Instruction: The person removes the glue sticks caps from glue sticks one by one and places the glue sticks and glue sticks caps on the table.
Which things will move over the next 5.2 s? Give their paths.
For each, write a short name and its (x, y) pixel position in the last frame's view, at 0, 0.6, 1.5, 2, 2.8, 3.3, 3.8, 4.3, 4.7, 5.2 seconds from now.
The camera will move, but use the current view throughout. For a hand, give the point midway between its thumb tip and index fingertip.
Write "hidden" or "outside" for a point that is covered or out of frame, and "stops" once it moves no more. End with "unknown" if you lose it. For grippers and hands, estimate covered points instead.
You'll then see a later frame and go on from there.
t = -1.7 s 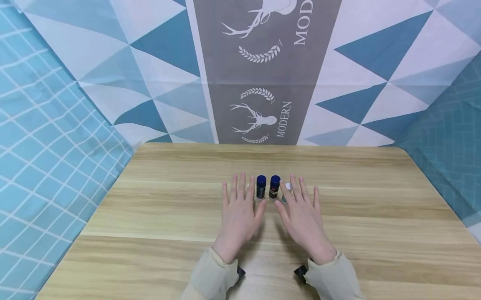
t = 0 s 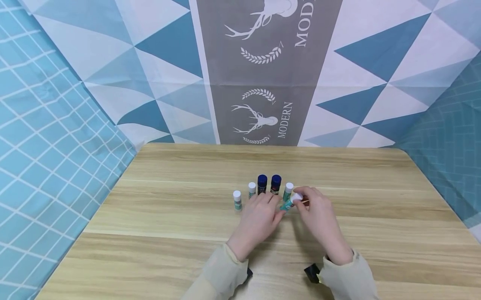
teal glue stick: (288, 205) (280, 201) (269, 187) (269, 175) stops
white glue stick cap: (296, 198) (289, 199) (283, 186) (282, 176) (284, 177) stops
left hand: (279, 205) (277, 203) (267, 187) (265, 177) stops
right hand: (291, 197) (285, 199) (279, 186) (277, 176) stops

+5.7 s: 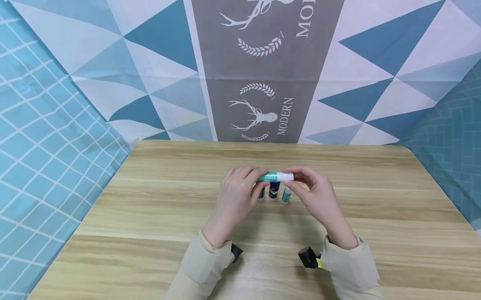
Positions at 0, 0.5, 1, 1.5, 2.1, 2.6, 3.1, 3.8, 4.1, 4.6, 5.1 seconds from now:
teal glue stick: (268, 177) (267, 174) (264, 170) (255, 166) (245, 164) (237, 163) (234, 166) (230, 168) (230, 171) (229, 174) (231, 177)
white glue stick cap: (288, 177) (289, 177) (290, 177) (293, 175) (297, 173) (299, 173) (301, 173) (302, 175) (303, 176) (303, 179) (304, 182)
left hand: (265, 177) (262, 175) (259, 170) (251, 166) (242, 163) (234, 162) (232, 166) (227, 167) (227, 170) (226, 175) (228, 178)
right hand: (281, 177) (282, 177) (285, 176) (287, 175) (291, 173) (293, 172) (296, 173) (299, 175) (300, 175) (300, 179) (300, 182)

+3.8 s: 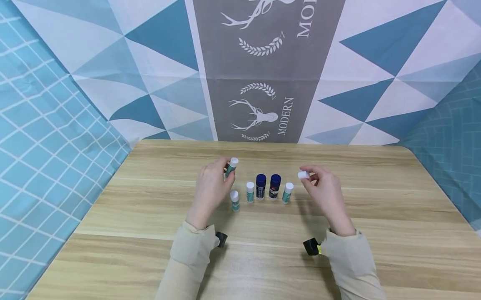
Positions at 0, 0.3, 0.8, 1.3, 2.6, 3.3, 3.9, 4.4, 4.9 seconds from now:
teal glue stick: (231, 167) (230, 170) (230, 174) (231, 176) (234, 183) stops
white glue stick cap: (303, 175) (303, 176) (304, 179) (304, 182) (304, 188) stops
left hand: (228, 167) (228, 170) (226, 174) (228, 178) (230, 184) (230, 184) (229, 188) (229, 187) (224, 188)
right hand: (299, 175) (300, 175) (300, 178) (301, 182) (300, 189) (300, 190) (301, 189) (302, 188) (306, 184)

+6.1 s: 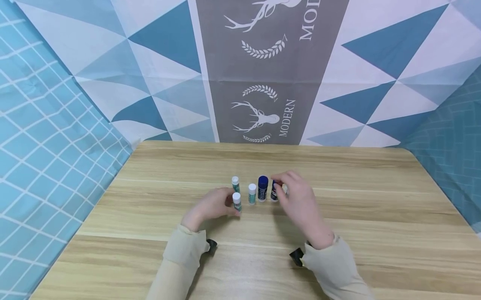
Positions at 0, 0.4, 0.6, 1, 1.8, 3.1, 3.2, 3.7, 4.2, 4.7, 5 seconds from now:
teal glue stick: (238, 203) (237, 204) (237, 203) (238, 204) (238, 199) (263, 168) (265, 169) (265, 172) stops
white glue stick cap: (237, 196) (237, 196) (237, 196) (237, 197) (245, 196) (281, 170) (284, 171) stops
left hand: (234, 211) (234, 210) (235, 210) (236, 210) (234, 206) (260, 171) (263, 171) (265, 174) stops
right hand: (270, 183) (240, 196) (234, 198) (232, 200) (241, 198) (278, 171) (278, 171) (275, 172) stops

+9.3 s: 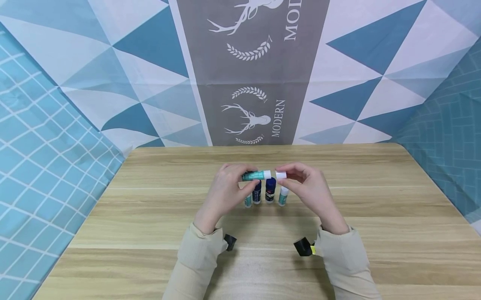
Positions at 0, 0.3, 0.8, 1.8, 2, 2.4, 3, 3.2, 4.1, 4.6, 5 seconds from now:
teal glue stick: (256, 176) (254, 174) (251, 172) (239, 169) (237, 170) (232, 169) (225, 174) (224, 177) (220, 193) (222, 195) (223, 197)
white glue stick cap: (281, 175) (283, 174) (289, 173) (293, 173) (294, 172) (297, 173) (303, 177) (304, 178) (305, 181) (309, 185) (307, 191)
left hand: (254, 177) (252, 175) (249, 174) (237, 170) (235, 171) (231, 171) (222, 176) (220, 179) (215, 191) (218, 194) (219, 195)
right hand: (274, 176) (277, 175) (283, 174) (287, 174) (288, 173) (291, 173) (297, 178) (298, 179) (301, 182) (305, 186) (304, 193)

